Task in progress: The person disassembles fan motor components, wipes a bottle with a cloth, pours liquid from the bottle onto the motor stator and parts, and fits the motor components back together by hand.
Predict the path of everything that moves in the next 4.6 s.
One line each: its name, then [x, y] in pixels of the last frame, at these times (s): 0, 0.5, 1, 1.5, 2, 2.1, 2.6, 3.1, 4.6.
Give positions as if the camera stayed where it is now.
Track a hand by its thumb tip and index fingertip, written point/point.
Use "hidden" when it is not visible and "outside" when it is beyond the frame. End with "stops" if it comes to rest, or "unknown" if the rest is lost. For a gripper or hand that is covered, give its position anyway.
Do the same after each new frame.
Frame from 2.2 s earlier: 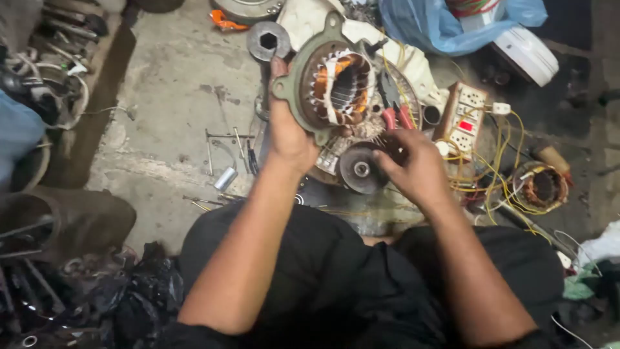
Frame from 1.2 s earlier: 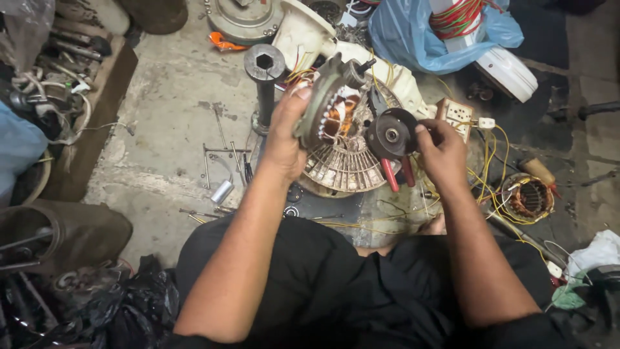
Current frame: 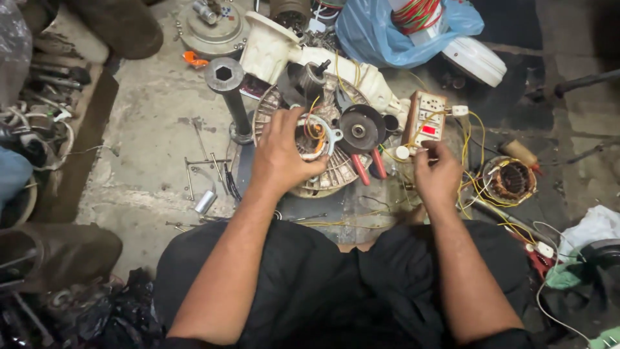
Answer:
brown bottle with blue label: hidden hidden [493, 103] [398, 184] [355, 213] [354, 211] [357, 173] [346, 196] [322, 213]
stained translucent wrapping cloth: [401, 173] [398, 174] [508, 115] [416, 182] [374, 226] [373, 224] [368, 175] [358, 200] [314, 220]
white bottle cap: [402, 153] [404, 153] [537, 119] [439, 161] [386, 203] [386, 201] [394, 147] [379, 181] [359, 195]
left hand: [325, 158]/[300, 107] [324, 165]/[295, 106] [322, 208]/[291, 149] [399, 219]/[379, 151] [360, 237]/[357, 190] [358, 233]/[359, 186] [374, 201]/[359, 146] [355, 221]/[351, 176] [318, 250]/[347, 219]
right hand: [422, 150]/[425, 146] [392, 152]/[406, 143] [528, 122]/[539, 116] [432, 161]/[433, 149] [380, 212]/[379, 193] [383, 214]/[378, 192] [379, 164]/[385, 139] [370, 193]/[370, 173] [353, 217]/[345, 188]

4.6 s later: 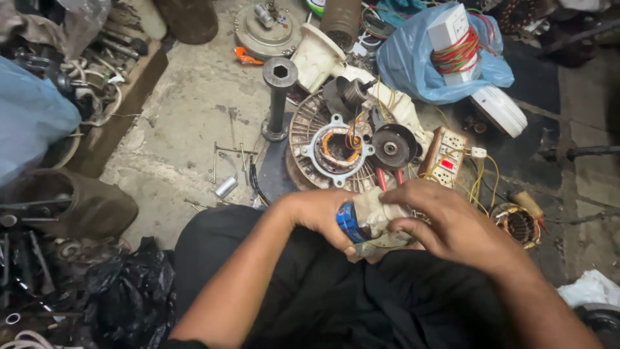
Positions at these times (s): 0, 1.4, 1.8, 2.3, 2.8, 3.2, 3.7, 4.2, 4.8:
motor stator with copper windings in green housing: [338, 149] [338, 149] [338, 149] [338, 149] [338, 149] [350, 153] [339, 154] [339, 146] [340, 144]
brown bottle with blue label: [358, 219] [357, 214] [338, 163] [316, 151] [413, 207] [458, 197] [458, 188] [438, 191] [408, 195]
stained translucent wrapping cloth: [378, 218] [396, 225] [495, 228] [364, 230] stops
white bottle cap: [397, 208] hidden hidden [349, 226] stops
left hand: [348, 254]/[376, 230] [355, 244]/[369, 198] [350, 188]/[335, 142] [345, 167]/[313, 133] [374, 233]/[380, 182] [381, 165]/[366, 134] [341, 177]/[308, 119] [361, 168]/[320, 126] [358, 163]/[328, 128]
right hand: [393, 227]/[388, 198] [437, 209]/[429, 206] [538, 225]/[519, 223] [361, 229]/[372, 220] [392, 220]/[412, 190] [442, 195]/[466, 181] [432, 192]/[468, 175] [413, 198]/[447, 180] [386, 202]/[418, 178]

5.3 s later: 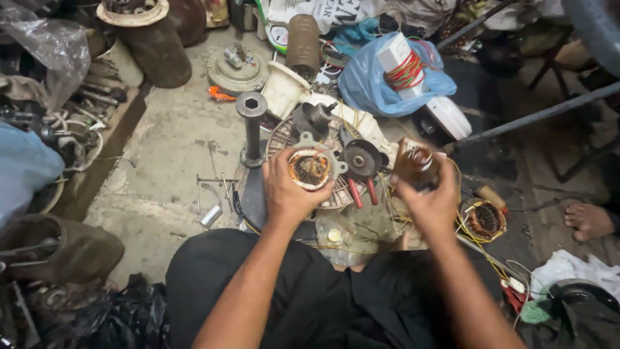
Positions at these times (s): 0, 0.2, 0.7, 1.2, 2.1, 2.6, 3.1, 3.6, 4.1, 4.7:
motor stator with copper windings in green housing: [312, 167] [302, 166] [283, 162] [277, 165] [273, 163] stops
brown bottle with blue label: [417, 168] [412, 134] [357, 124] [345, 126] [338, 127] [336, 126] [338, 125] [335, 122] [335, 126] [335, 118]
left hand: [330, 183]/[296, 149] [329, 180]/[290, 152] [325, 179]/[292, 150] [323, 178]/[292, 151] [321, 176]/[291, 152] [321, 178]/[291, 151] [320, 177]/[291, 150] [322, 177]/[293, 152] [322, 176]/[292, 149] [318, 173]/[290, 148]
right hand: [395, 183]/[424, 156] [393, 151]/[423, 108] [364, 144]/[356, 94] [360, 141]/[344, 100] [355, 130]/[338, 104] [345, 122]/[337, 105] [356, 123]/[338, 101] [353, 121]/[332, 97] [352, 123]/[333, 102] [353, 114]/[339, 97]

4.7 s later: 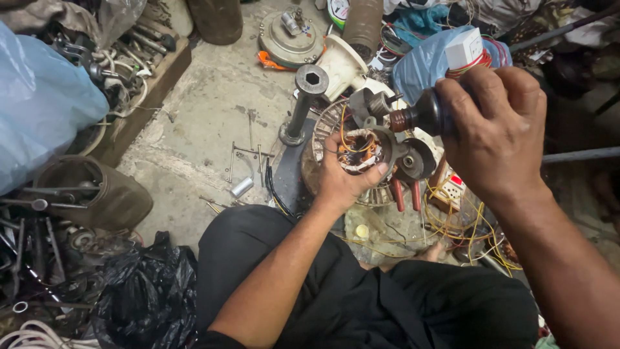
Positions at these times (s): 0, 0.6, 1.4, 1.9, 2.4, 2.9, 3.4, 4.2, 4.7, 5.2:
motor stator with copper windings in green housing: [363, 150] [374, 159] [385, 161] [386, 165] [389, 162] [392, 160] [388, 156] stops
brown bottle with blue label: [430, 112] [436, 114] [453, 145] [464, 183] [446, 176] [460, 169] [463, 126] [464, 124] [458, 122] [453, 119]
left hand: [382, 167]/[353, 134] [391, 185]/[367, 140] [398, 185]/[371, 133] [399, 184]/[368, 130] [402, 190]/[370, 123] [404, 187]/[369, 122] [401, 179]/[362, 119] stops
right hand: [450, 112]/[445, 91] [445, 124]/[454, 88] [437, 166]/[470, 125] [434, 198]/[469, 169] [425, 195]/[437, 163] [437, 191]/[464, 147] [478, 140]/[477, 92] [478, 127]/[477, 89] [475, 125]/[472, 87] [469, 124]/[463, 83]

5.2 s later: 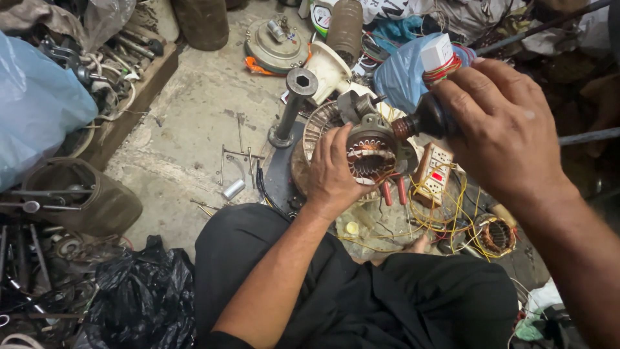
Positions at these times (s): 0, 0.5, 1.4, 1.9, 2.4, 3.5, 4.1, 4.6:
motor stator with copper windings in green housing: [371, 155] [372, 155] [370, 154] [371, 153] [377, 159] [375, 158] [372, 159] [360, 161]
brown bottle with blue label: [432, 116] [428, 111] [429, 111] [436, 106] [430, 110] [434, 111] [433, 111] [424, 137]
left hand: [385, 180]/[346, 122] [383, 182]/[348, 123] [380, 183]/[343, 122] [381, 182]/[344, 122] [383, 181]/[355, 124] [386, 183]/[352, 124] [372, 185]/[354, 123] [363, 187]/[343, 128]
right hand: [446, 120]/[440, 83] [449, 121]/[433, 75] [443, 129]/[436, 79] [461, 118]/[443, 68] [447, 116]/[435, 74] [456, 125]/[437, 71] [455, 132]/[443, 84] [410, 160]/[434, 120]

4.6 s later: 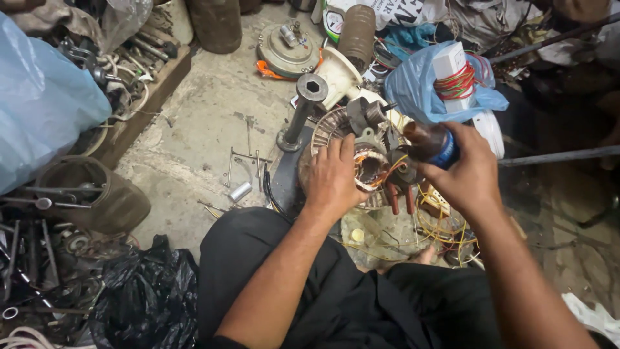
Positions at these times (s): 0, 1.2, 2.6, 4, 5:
motor stator with copper windings in green housing: [366, 167] [375, 179] [370, 172] [367, 167] [366, 161]
brown bottle with blue label: [431, 144] [437, 159] [432, 143] [430, 139] [443, 132]
left hand: [369, 192]/[350, 134] [361, 173]/[374, 149] [365, 169]/[373, 147] [360, 165]/[362, 141] [349, 148]/[354, 135]
right hand: [416, 168]/[442, 128] [429, 182]/[447, 139] [444, 155]/[437, 120] [445, 145]/[436, 116] [456, 143]/[459, 102]

